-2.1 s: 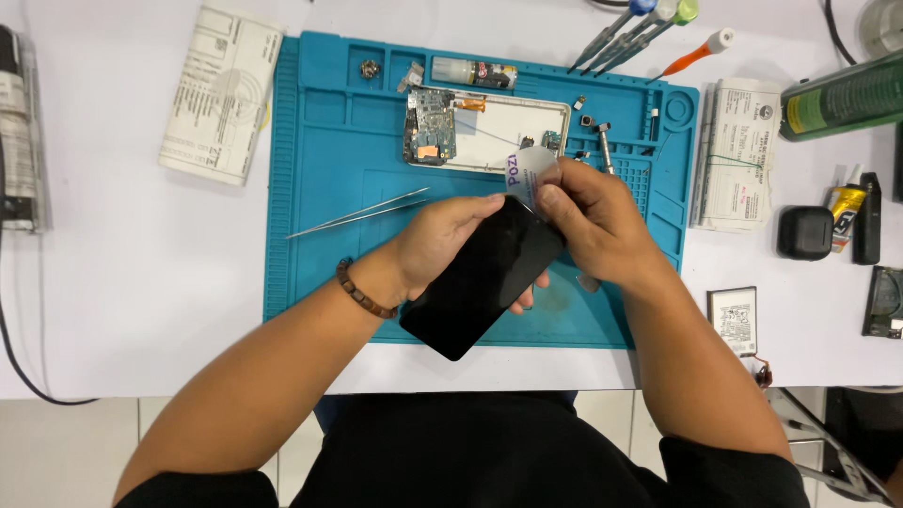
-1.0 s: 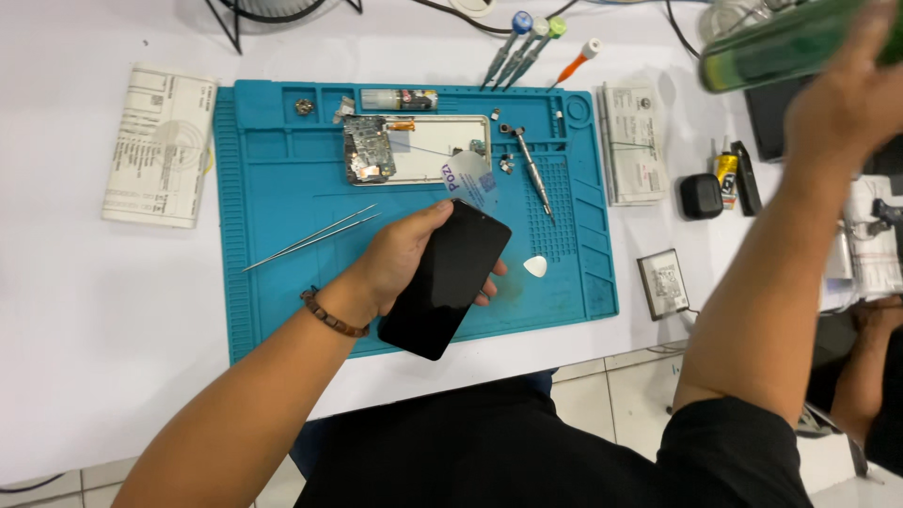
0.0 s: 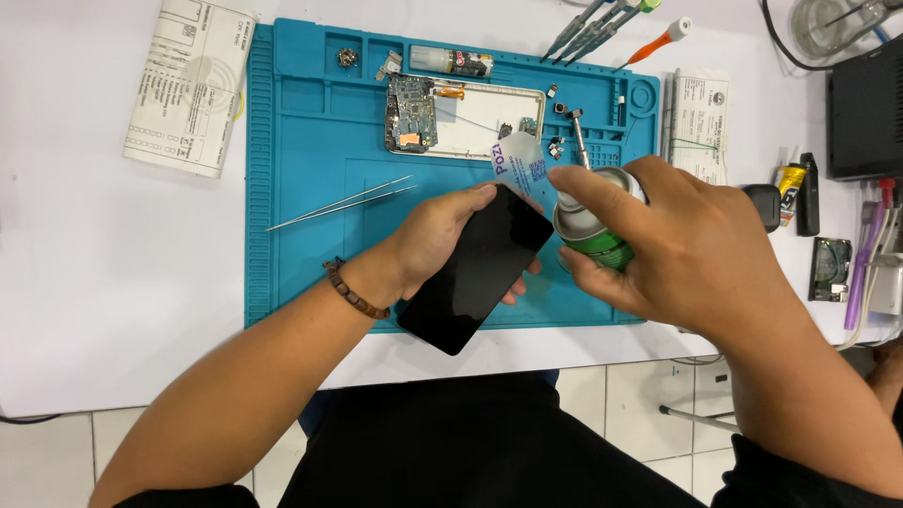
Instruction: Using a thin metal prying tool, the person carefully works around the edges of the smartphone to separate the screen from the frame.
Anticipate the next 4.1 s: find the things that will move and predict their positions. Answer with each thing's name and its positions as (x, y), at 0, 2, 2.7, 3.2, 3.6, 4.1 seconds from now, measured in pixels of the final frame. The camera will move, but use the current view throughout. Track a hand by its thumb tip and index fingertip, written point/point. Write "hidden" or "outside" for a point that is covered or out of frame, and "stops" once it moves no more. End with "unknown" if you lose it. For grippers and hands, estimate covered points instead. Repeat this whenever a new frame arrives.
black smartphone screen assembly: (476, 270) (485, 271) (514, 141) (439, 148) (440, 145) (426, 146)
translucent Pozi pry card: (519, 165) (546, 181) (637, 109) (542, 184) (526, 199) (523, 197)
green spray can: (604, 223) (800, 96) (763, 83) stops
left hand: (493, 191)/(544, 230) (517, 211)/(540, 246) (319, 81)/(400, 71) (401, 135)/(467, 88) (385, 123)/(457, 114) (445, 148)/(443, 109)
right hand: (571, 257)/(565, 186) (851, 80)/(833, 85) (603, 140)/(587, 137) (507, 207)/(505, 183) (508, 213)/(499, 231) (516, 207)/(508, 232)

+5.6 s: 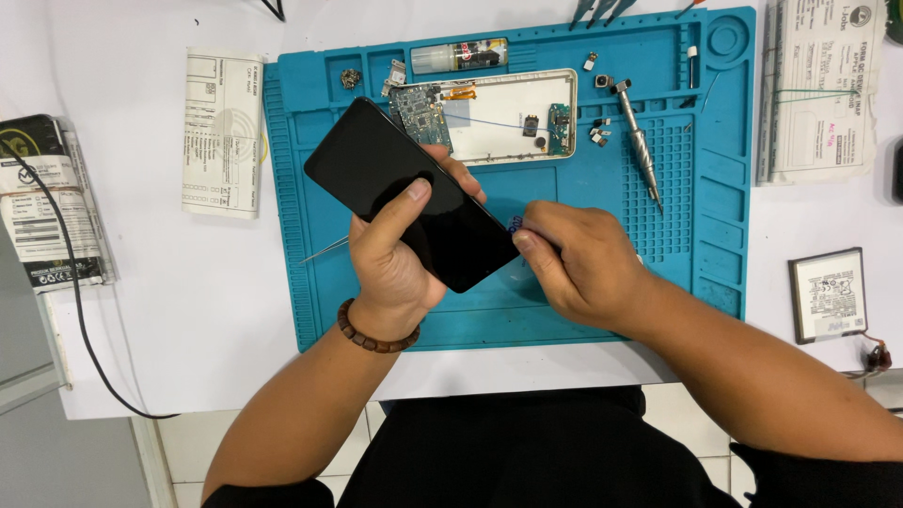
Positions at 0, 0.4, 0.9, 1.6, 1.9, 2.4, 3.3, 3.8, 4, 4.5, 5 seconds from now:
black smartphone screen assembly: (412, 195) (421, 193) (425, 200) (431, 204) (432, 205) (441, 209) (412, 195) (403, 192) (416, 197) stops
translucent Pozi pry card: (522, 230) (528, 243) (526, 249) (527, 250) (529, 251) (532, 253) (530, 240) (521, 226) (521, 219) (528, 218) (526, 225)
left hand: (425, 193)/(444, 160) (437, 184)/(468, 163) (446, 184)/(479, 167) (455, 193)/(484, 179) (456, 194)/(483, 177) (472, 205)/(501, 199) (425, 182)/(462, 162) (439, 190)/(445, 157) (450, 192)/(452, 162) (450, 195)/(449, 165) (452, 197)/(455, 171)
right hand: (520, 243)/(532, 263) (516, 248)/(542, 269) (569, 207)/(541, 177) (572, 219)/(545, 175) (571, 229)/(546, 176) (580, 243)/(545, 173) (580, 191)/(577, 155) (517, 241)/(529, 254) (512, 239)/(528, 254) (516, 244)/(535, 259) (519, 258)/(540, 275)

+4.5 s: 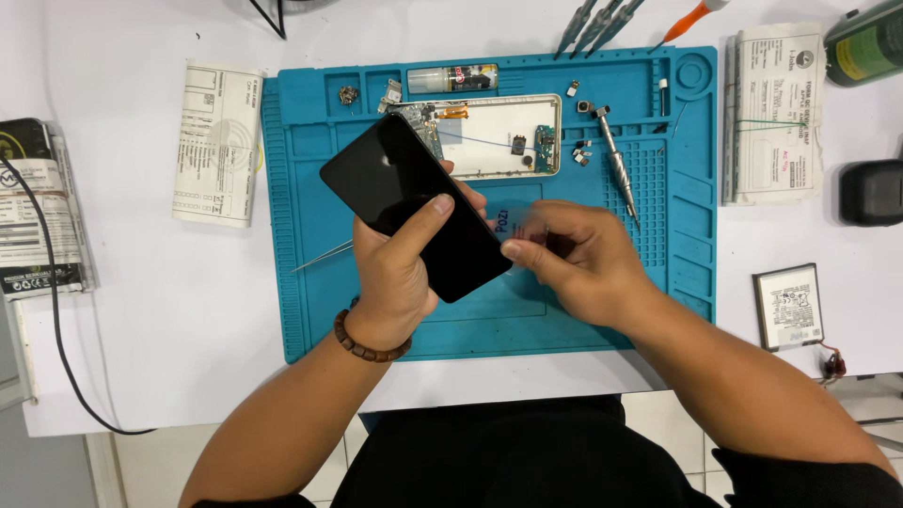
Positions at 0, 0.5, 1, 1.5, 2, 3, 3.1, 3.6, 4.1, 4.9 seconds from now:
black smartphone screen assembly: (416, 207) (416, 208) (424, 210) (426, 217) (426, 216) (436, 208) (434, 208) (434, 216) stops
left hand: (450, 204)/(448, 177) (451, 205)/(453, 183) (471, 214)/(467, 180) (474, 218)/(471, 185) (472, 215)/(464, 185) (476, 211)/(387, 132) (475, 210)/(384, 132) (467, 213)/(386, 137) stops
right hand: (509, 253)/(526, 268) (512, 266)/(531, 282) (501, 255)/(511, 266) (497, 255)/(507, 266) (496, 250)/(504, 264) (510, 247)/(522, 278) (510, 246)/(521, 276) (510, 243)/(526, 272) (510, 236)/(522, 266) (513, 231)/(528, 267)

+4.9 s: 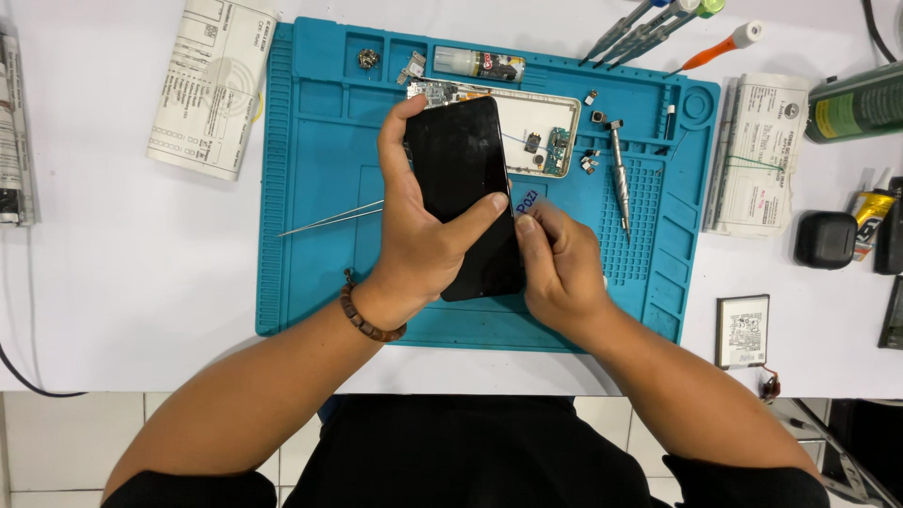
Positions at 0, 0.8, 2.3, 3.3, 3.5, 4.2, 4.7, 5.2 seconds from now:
black smartphone screen assembly: (464, 198) (473, 204) (473, 206) (472, 200) (478, 205) (481, 216) (489, 220) (489, 216)
translucent Pozi pry card: (531, 207) (536, 212) (534, 201) (539, 206) (537, 208) (539, 212) (549, 212) (542, 204)
left hand: (499, 201)/(428, 112) (506, 208)/(439, 116) (507, 211)/(442, 118) (507, 206)/(440, 110) (513, 209)/(432, 99) (519, 217)/(457, 134) stops

